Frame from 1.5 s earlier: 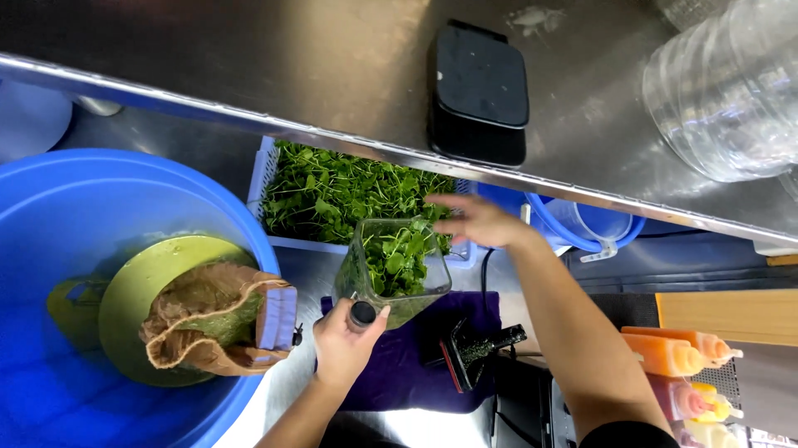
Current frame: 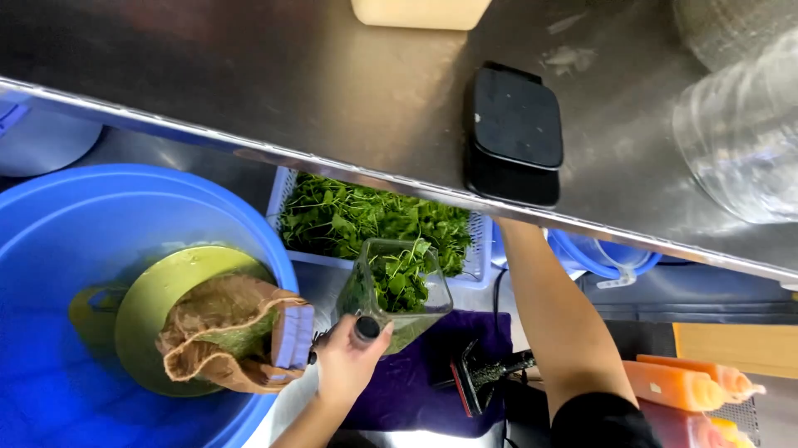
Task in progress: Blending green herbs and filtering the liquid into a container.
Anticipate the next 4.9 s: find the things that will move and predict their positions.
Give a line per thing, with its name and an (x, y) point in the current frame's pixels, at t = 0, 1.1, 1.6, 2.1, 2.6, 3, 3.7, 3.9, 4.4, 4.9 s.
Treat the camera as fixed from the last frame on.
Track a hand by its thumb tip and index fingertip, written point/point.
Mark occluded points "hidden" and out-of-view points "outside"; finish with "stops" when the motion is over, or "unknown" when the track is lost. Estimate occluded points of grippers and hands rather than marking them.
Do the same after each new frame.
clear blender jar: (391, 292) (410, 359) (398, 344) (396, 343) (396, 345) (398, 342) (387, 328) (423, 337) (478, 326) (501, 301)
clear plastic measuring cup: (620, 259) (620, 259) (620, 259) (620, 259) (620, 259) (620, 259) (673, 259) (667, 240) (558, 208) (585, 221)
handful of green herbs: hidden (420, 350) (406, 332) (393, 346) (393, 335) (397, 330) hidden hidden hidden hidden
left hand: (388, 329)/(369, 336) (409, 407)/(391, 395) (385, 393)/(369, 375) (380, 391)/(365, 374) (379, 395)/(362, 380) (380, 396)/(366, 378) (356, 358)/(355, 374) (378, 362)/(381, 372) (431, 369)/(439, 371) (466, 337)/(463, 341)
right hand: (473, 175)/(469, 161) (397, 362)/(394, 349) (405, 355)/(380, 337) (402, 379)/(403, 318) (414, 344)/(405, 338) (392, 350)/(388, 348) (619, 278)/(628, 275) (632, 254)/(643, 256) (550, 190)/(548, 186) (548, 175)/(543, 167)

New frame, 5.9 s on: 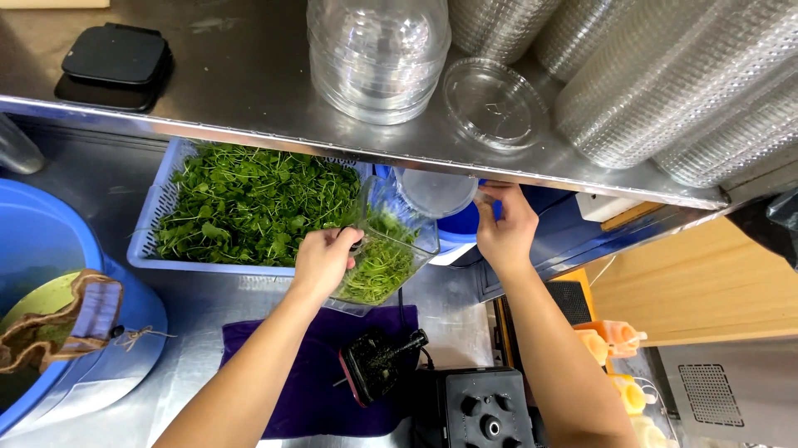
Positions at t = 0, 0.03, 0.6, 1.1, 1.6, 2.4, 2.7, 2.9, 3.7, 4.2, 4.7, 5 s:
clear blender jar: (383, 249) (384, 249) (384, 250) (380, 244) (433, 263) (552, 404) (553, 409) (549, 416) (534, 409) (539, 404) (551, 417) (541, 414)
black blender lid with red rim: (369, 367) (369, 367) (369, 367) (369, 367) (369, 367) (369, 367) (369, 367) (368, 342) (379, 333) (553, 346) (624, 372) (643, 389)
black blender tamper: (403, 347) (403, 347) (403, 347) (403, 347) (403, 347) (403, 347) (403, 347) (403, 347) (430, 305) (619, 385) (645, 425) (652, 444)
clear plastic measuring cup: (436, 193) (435, 193) (419, 195) (444, 192) (462, 194) stops
left hand: (357, 232)/(357, 241) (357, 232)/(357, 241) (350, 240)/(353, 251) (341, 247)/(350, 253) (394, 307)/(399, 314) outside (424, 407)/(434, 404) (354, 347)/(340, 339) (359, 343)/(367, 340) (554, 379)/(548, 361) (620, 424)/(585, 401) (640, 443)/(610, 405)
right hand: (478, 195)/(487, 187) (478, 195)/(485, 187) (462, 210)/(459, 211) (476, 213)/(479, 214) (493, 266)/(491, 259) outside/(593, 418) outside/(599, 422) outside/(605, 430) outside/(598, 420) (597, 424)/(578, 395) (590, 427)/(577, 394) (579, 423)/(570, 392)

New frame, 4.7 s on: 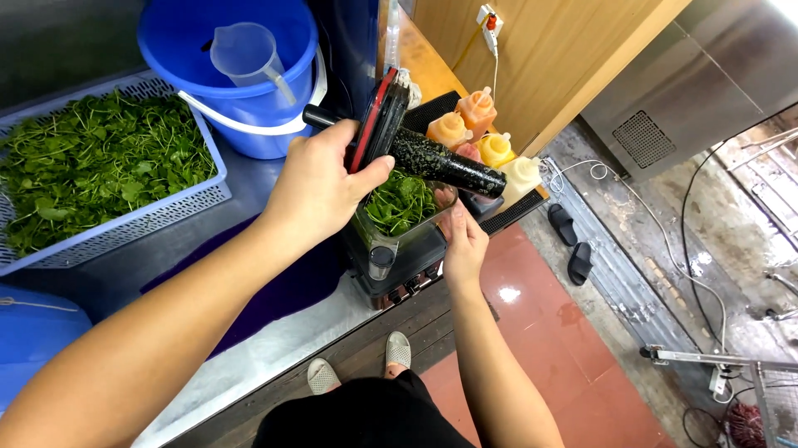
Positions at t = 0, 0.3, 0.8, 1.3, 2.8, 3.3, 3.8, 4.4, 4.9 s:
clear blender jar: (401, 212) (402, 217) (404, 222) (363, 215) (392, 223) (370, 253) stops
black blender lid with red rim: (379, 122) (401, 127) (413, 123) (400, 144) (398, 180) (391, 191) (386, 193) (369, 202) (371, 205)
black blender tamper: (430, 159) (440, 170) (437, 173) (404, 123) (412, 143) (412, 143) (425, 140) (381, 178) (389, 187)
left hand: (389, 164)/(359, 165) (408, 169)/(378, 155) (419, 175)/(381, 153) (428, 197)/(416, 154) (411, 235)/(359, 139) (407, 241)/(358, 156) (413, 239)/(352, 150) (406, 235)/(341, 146) (408, 241)/(346, 151)
right hand: (458, 208)/(449, 191) (456, 212)/(448, 195) (467, 216)/(449, 198) (493, 205)/(459, 192) (447, 186)/(446, 174) (390, 307)/(386, 316) (432, 98)/(430, 116) (353, 149)/(383, 182) (355, 162)/(384, 187)

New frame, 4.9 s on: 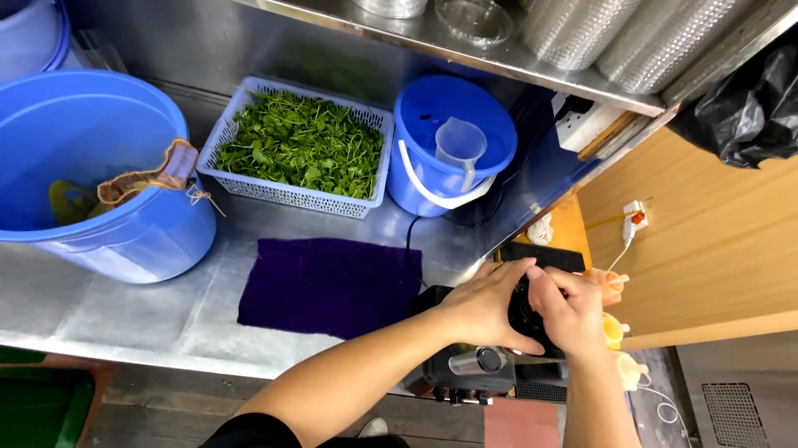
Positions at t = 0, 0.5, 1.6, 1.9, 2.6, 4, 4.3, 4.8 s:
black blender tamper: (539, 305) (549, 303) (534, 299) (532, 302) (530, 308) (563, 316) (534, 302) (533, 305)
left hand: (536, 359)/(525, 257) (536, 358)/(530, 264) (519, 357)/(518, 261) (518, 356)/(516, 262) (517, 356)/(519, 260) (521, 362)/(517, 274) stops
right hand: (534, 272)/(541, 304) (572, 291)/(563, 318) (550, 247)/(554, 285) (521, 264)/(525, 299) (535, 284)/(533, 315) (630, 290)/(615, 333) (548, 271)/(550, 307) (555, 272)/(554, 306)

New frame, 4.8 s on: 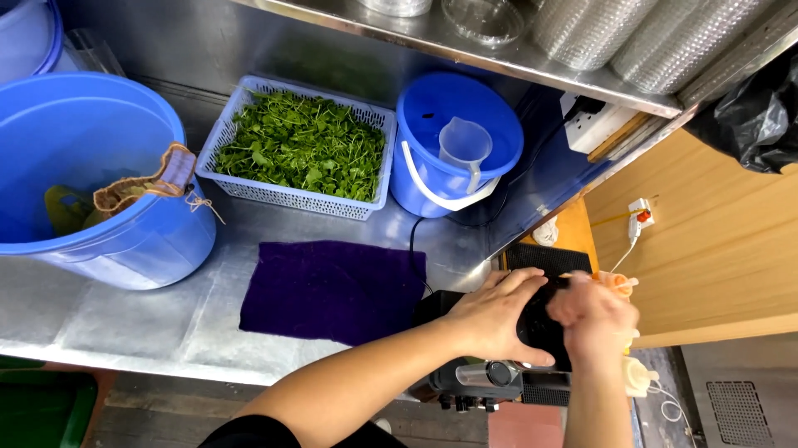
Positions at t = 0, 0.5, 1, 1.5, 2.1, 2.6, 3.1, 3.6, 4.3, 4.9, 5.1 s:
black blender lid with red rim: (544, 324) (547, 328) (558, 334) (566, 337) (545, 339) (527, 329) stops
black blender tamper: (555, 311) (559, 318) (560, 318) (575, 313) hidden hidden hidden hidden (537, 333) (543, 325) (541, 318)
left hand: (545, 369)/(537, 277) (550, 374)/(540, 282) (554, 372)/(542, 279) (557, 371)/(550, 282) (545, 382)/(540, 291) (536, 382)/(534, 291) (533, 375)/(531, 287) (521, 320)/(533, 283) (363, 308)/(369, 303) (305, 360)/(304, 337) (310, 369)/(305, 346)
right hand: (578, 278)/(578, 313) (580, 280)/(574, 313) (564, 289)/(566, 311) (560, 287)/(563, 293) (558, 295)/(562, 277) (553, 297)/(550, 284) (550, 292)/(549, 278) (548, 290)/(547, 276) (550, 300)/(550, 287) (553, 298)/(555, 277) (549, 294)/(554, 276)

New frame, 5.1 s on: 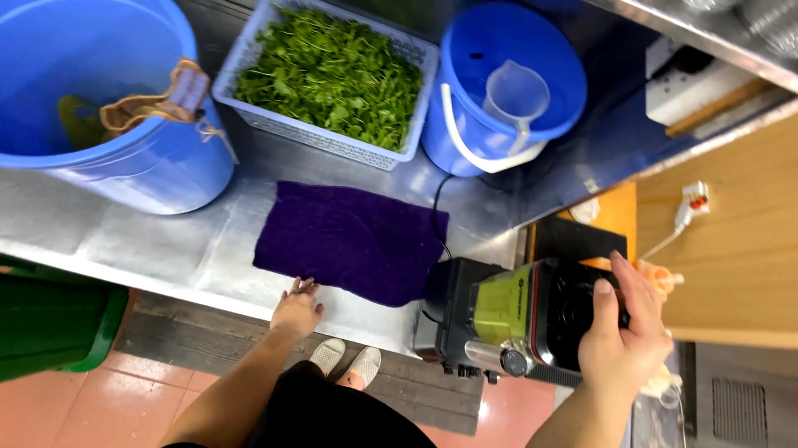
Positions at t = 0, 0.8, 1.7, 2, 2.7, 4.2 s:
black blender lid with red rim: (567, 317) (567, 317) (567, 317) (567, 317) (567, 317) (584, 313)
black blender tamper: (592, 311) (611, 319) stops
left hand: (319, 306)/(316, 282) (270, 253)/(275, 237) (243, 240)/(258, 212) (243, 166)/(298, 188) (339, 215)/(371, 234) (548, 347)/(565, 326)
right hand: (603, 283)/(614, 263) (382, 226)/(393, 207) (260, 241)/(270, 227) (269, 238)/(280, 222) (326, 250)/(341, 234) (440, 370)/(438, 366)

